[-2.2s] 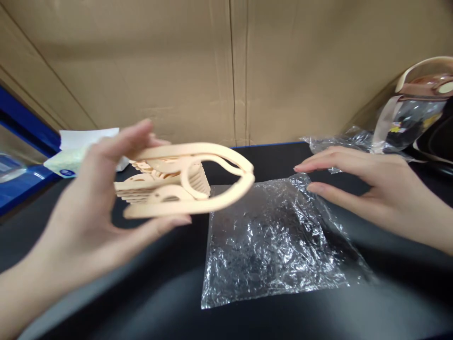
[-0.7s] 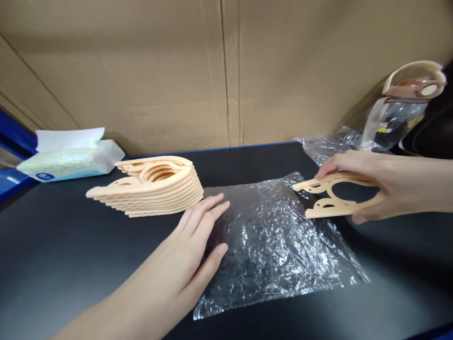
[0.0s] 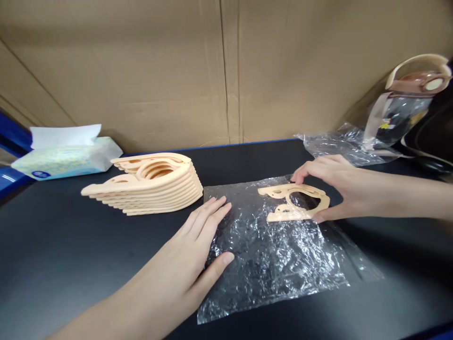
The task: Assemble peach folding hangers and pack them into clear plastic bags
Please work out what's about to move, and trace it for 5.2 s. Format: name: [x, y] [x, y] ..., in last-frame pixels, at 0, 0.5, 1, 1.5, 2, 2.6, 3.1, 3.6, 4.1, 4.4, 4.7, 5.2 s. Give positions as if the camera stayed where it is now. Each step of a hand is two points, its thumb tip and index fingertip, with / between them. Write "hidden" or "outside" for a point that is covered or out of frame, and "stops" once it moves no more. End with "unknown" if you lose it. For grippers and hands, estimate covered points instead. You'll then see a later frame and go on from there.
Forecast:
peach folding hanger: [294, 203] [266, 205] [252, 209] [245, 209] [242, 208] [240, 208] stops
peach folding hanger: [142, 173] [142, 173] [142, 173] [142, 173] [142, 173] [142, 173] [142, 173] [141, 172] [201, 206] [242, 237] [245, 232] [250, 230]
clear plastic bag: [275, 247] [276, 252] [276, 253] [273, 252] [272, 252] [271, 251] [273, 251] [273, 253] [274, 269] stops
left hand: [227, 247]/[231, 206] [229, 256]/[234, 209] [233, 259]/[245, 220] [236, 263]/[235, 239] [230, 261]/[241, 235] [228, 257]/[243, 226] unknown
right hand: [309, 211]/[297, 191] [287, 215]/[287, 193] [275, 209]/[283, 195] [271, 206]/[283, 195] [273, 205]/[281, 196] [283, 192]/[292, 186] [296, 175]/[302, 174] [294, 177]/[298, 173] [288, 199]/[283, 197] [278, 242]/[290, 245] [274, 232]/[282, 237] [281, 235]/[292, 244]

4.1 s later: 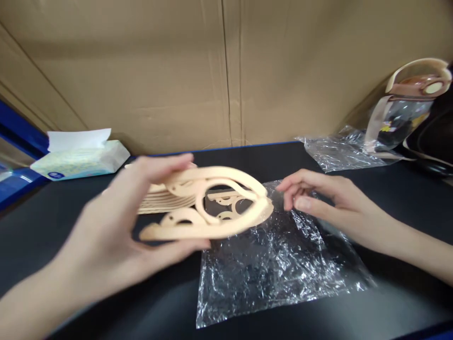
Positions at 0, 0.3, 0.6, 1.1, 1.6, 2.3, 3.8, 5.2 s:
peach folding hanger: [204, 204] [241, 234] [244, 229] [249, 227] [257, 240] [321, 184] hidden hidden
left hand: [204, 226]/[188, 157] [241, 261]/[235, 198] [239, 257]/[235, 199] [235, 251]/[229, 196] [243, 258]/[239, 208] [212, 254]/[240, 209] [197, 237]/[235, 225] [207, 226]/[222, 211]
right hand: [284, 198]/[280, 198] [274, 237]/[286, 241] [270, 229]/[279, 234] [277, 232]/[288, 241] [267, 273]/[253, 218] [323, 196]/[307, 162] unknown

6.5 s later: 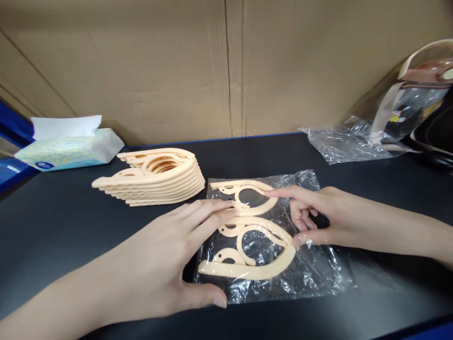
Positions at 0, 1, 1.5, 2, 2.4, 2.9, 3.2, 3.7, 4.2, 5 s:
peach folding hanger: [149, 166] [149, 166] [149, 166] [148, 165] [167, 182] [243, 267] [253, 249] [256, 228] [258, 232] [258, 234]
left hand: [226, 296]/[240, 214] [209, 225]/[219, 172] [169, 169]/[159, 134] [172, 175]/[162, 148] [202, 211]/[181, 145] [265, 300]/[250, 213] [262, 287]/[250, 208] [231, 244]/[236, 195] [231, 246]/[238, 195] [232, 251]/[244, 195]
right hand: [287, 241]/[259, 201] [306, 199]/[288, 197] [312, 197]/[292, 197] unknown

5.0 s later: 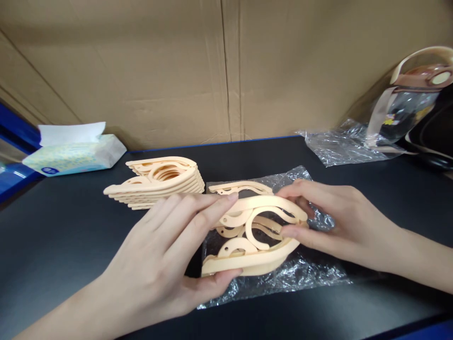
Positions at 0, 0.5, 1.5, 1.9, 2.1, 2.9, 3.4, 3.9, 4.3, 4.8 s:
peach folding hanger: [241, 189] [241, 189] [241, 189] [236, 207] [237, 208] [247, 231] [246, 230] [246, 230] [245, 228] [244, 223]
peach folding hanger: [244, 239] [244, 239] [244, 239] [253, 261] [254, 262] [278, 274] [277, 272] [274, 278] [273, 276] [268, 272]
peach folding hanger: [253, 234] [261, 241] [300, 199] [277, 204] [275, 204] [251, 224] [249, 224] [249, 223] [248, 221] [246, 217]
clear plastic bag: [280, 255] [280, 255] [277, 243] [283, 245] [284, 246] [287, 252] [286, 252] [286, 254] [285, 253] [283, 252]
left hand: [229, 251]/[239, 198] [248, 260]/[246, 203] [233, 253]/[243, 218] [211, 234]/[234, 219] [198, 220]/[220, 203] [213, 221]/[229, 216] [216, 227]/[229, 217] [219, 222]/[225, 217] [213, 219]/[226, 211] [207, 216]/[220, 204]
right hand: [277, 232]/[276, 211] [272, 257]/[257, 219] [300, 216]/[297, 182] [298, 216]/[287, 186] [299, 215]/[288, 188] [282, 221]/[290, 191] [280, 222]/[288, 191] [280, 224]/[287, 192] [279, 223]/[289, 192] [276, 216]/[290, 193]

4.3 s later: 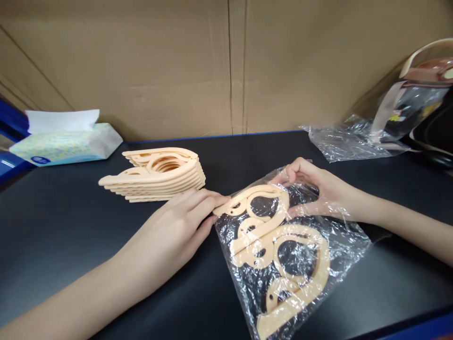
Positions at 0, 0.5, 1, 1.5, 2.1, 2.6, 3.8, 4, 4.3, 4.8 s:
peach folding hanger: [252, 222] [251, 217] [252, 213] [251, 203] stops
peach folding hanger: [283, 272] [278, 268] [277, 267] [260, 253] stops
peach folding hanger: [253, 215] [251, 211] [252, 207] [252, 198] stops
clear plastic bag: [292, 248] [291, 247] [292, 245] [282, 236] [284, 236] stops
left hand: [217, 212]/[230, 204] [211, 209]/[224, 197] [208, 211]/[217, 215] [214, 211]/[221, 195] [216, 214]/[226, 202] [210, 208]/[221, 197] [191, 199]/[204, 188] [178, 177]/[178, 146] [171, 183]/[169, 136] [162, 175]/[158, 136]
right hand: [286, 217]/[296, 186] [283, 211]/[297, 187] [284, 205]/[300, 184] [288, 209]/[293, 187] [287, 207]/[289, 188] [284, 203]/[289, 186] [288, 198]/[293, 185] [303, 178]/[305, 174] [312, 169]/[316, 166] [306, 177]/[315, 169]

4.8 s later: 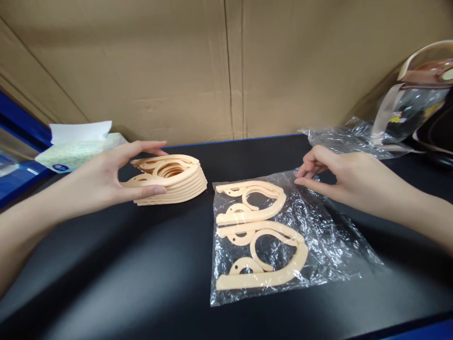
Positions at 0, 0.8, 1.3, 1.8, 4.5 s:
peach folding hanger: [159, 171] [248, 239] [250, 229] [251, 225] [307, 243]
left hand: [166, 180]/[163, 145] [250, 259]/[251, 203] [245, 264]/[237, 191] [238, 254]/[230, 189] [217, 284]/[231, 195]
right hand: [299, 180]/[308, 173] [273, 259]/[298, 253] [276, 236]/[296, 244] [282, 240]/[300, 243] [345, 238]/[331, 217]

